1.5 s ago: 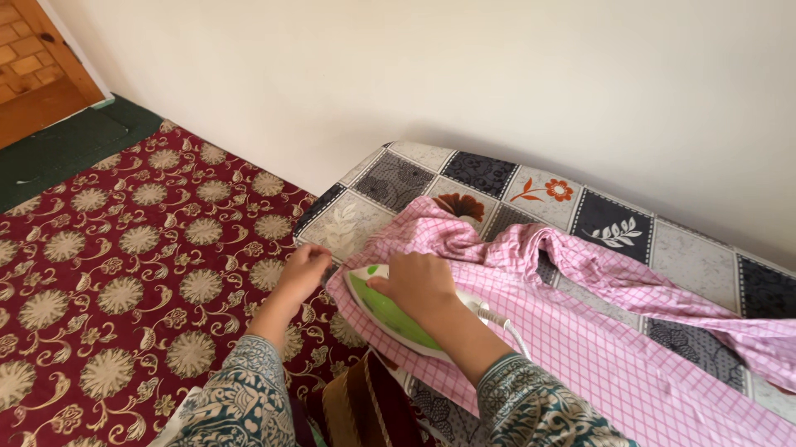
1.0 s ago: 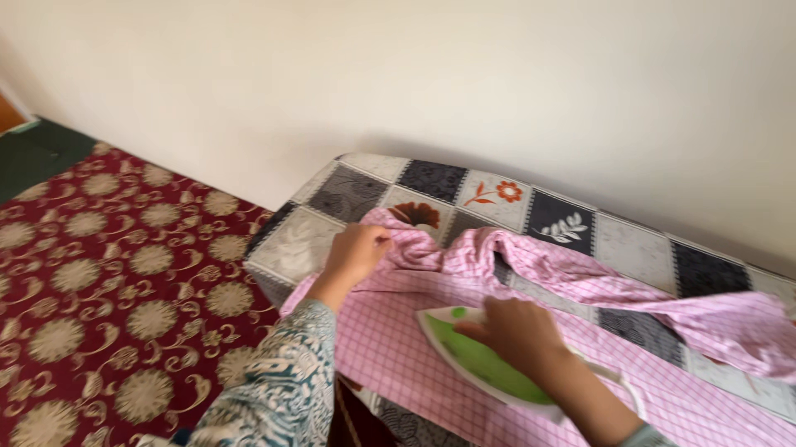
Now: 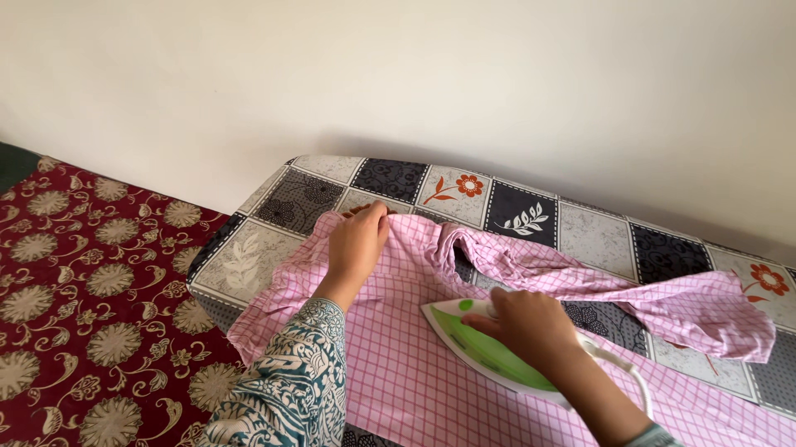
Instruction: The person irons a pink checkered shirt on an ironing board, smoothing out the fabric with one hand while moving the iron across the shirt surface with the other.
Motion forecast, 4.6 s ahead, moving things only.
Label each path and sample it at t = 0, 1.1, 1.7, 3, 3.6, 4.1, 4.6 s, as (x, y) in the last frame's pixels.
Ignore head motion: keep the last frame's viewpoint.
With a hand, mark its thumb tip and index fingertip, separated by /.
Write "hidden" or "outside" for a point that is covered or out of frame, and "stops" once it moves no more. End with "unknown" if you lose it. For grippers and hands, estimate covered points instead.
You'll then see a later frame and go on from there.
green and white iron: (504, 350) (537, 359) (501, 344) (455, 330) (544, 363) (448, 332) (379, 309)
pink checkered garment: (522, 335) (518, 329) (514, 319) (503, 318) (515, 337) (503, 330) (501, 327)
left hand: (384, 220)/(381, 222) (295, 251)/(297, 256) (367, 255)/(372, 274) (297, 282)/(279, 269) (297, 303)/(290, 285) (255, 305)/(262, 283) (258, 286)/(260, 277)
right hand: (463, 320)/(505, 320) (495, 329)/(537, 330) (461, 319)/(505, 320) (412, 305)/(448, 291) (499, 327)/(541, 327) (403, 312)/(444, 299) (336, 285)/(378, 274)

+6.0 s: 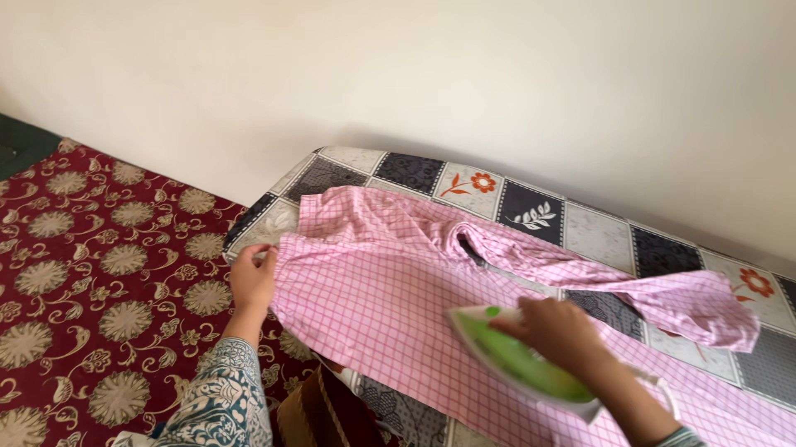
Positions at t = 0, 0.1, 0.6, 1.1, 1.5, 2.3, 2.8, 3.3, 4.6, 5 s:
green and white iron: (529, 356) (518, 375) (516, 419) (683, 395) (676, 422) (590, 440) (653, 406) outside (752, 439) (723, 418)
pink checkered garment: (516, 304) (515, 307) (484, 309) stops
left hand: (273, 251)/(273, 252) (272, 250)/(267, 246) (422, 288)/(424, 266) (493, 352)/(486, 311) (492, 351)/(484, 310) (471, 330)/(463, 305) (519, 339)/(509, 309) (576, 357)/(572, 324) stops
right hand: (492, 322)/(522, 331) (474, 342)/(508, 346) (478, 390)/(515, 380) (655, 330)/(694, 352) (625, 364)/(664, 378) (548, 398)/(590, 403) (630, 344)/(663, 359) outside (713, 401)/(739, 391) (686, 382)/(710, 374)

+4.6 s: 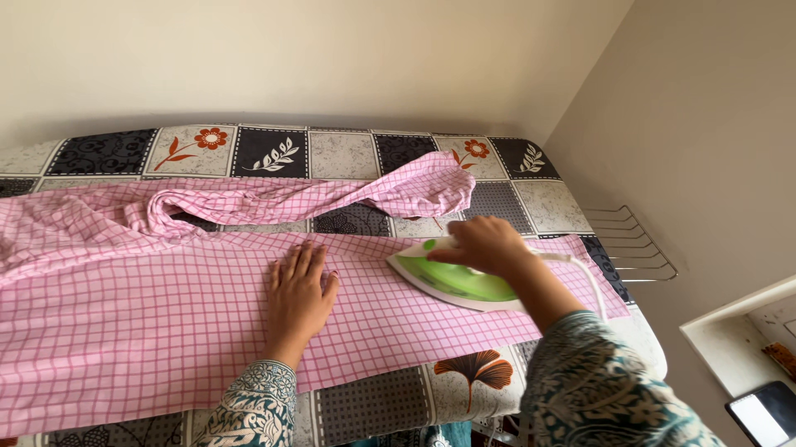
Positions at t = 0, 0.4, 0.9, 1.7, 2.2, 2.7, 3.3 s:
green and white iron: (463, 276) (443, 269) (547, 278) (640, 275) (656, 255) (640, 246) (644, 247)
left hand: (334, 278)/(323, 248) (331, 279)/(322, 250) (328, 277)/(322, 247) (420, 249)/(408, 224) (429, 226)/(416, 210) (431, 228)/(416, 210) (420, 240)/(412, 216)
right hand: (427, 261)/(453, 242) (405, 254)/(432, 238) (512, 236)/(546, 236) (615, 226)/(650, 240) (639, 210)/(669, 229) (629, 202)/(661, 217) (609, 224)/(626, 217)

